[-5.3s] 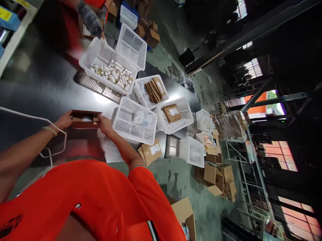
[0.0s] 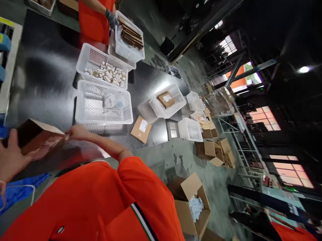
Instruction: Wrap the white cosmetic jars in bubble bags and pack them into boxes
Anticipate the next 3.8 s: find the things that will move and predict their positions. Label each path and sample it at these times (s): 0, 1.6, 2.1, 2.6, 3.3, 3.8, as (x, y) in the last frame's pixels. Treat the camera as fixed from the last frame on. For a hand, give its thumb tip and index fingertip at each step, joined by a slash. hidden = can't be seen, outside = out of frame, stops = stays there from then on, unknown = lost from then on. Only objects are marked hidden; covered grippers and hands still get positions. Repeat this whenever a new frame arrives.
small brown cardboard box: (41, 139) (70, 136) (70, 132) (61, 136) stops

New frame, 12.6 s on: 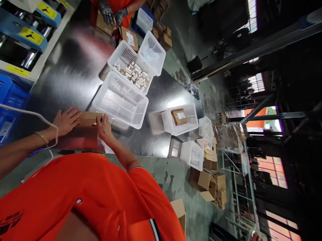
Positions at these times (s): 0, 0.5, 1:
small brown cardboard box: (88, 120) (63, 70) (28, 4)
left hand: (79, 117)/(81, 112) (54, 103)/(42, 89) (57, 116)/(53, 95)

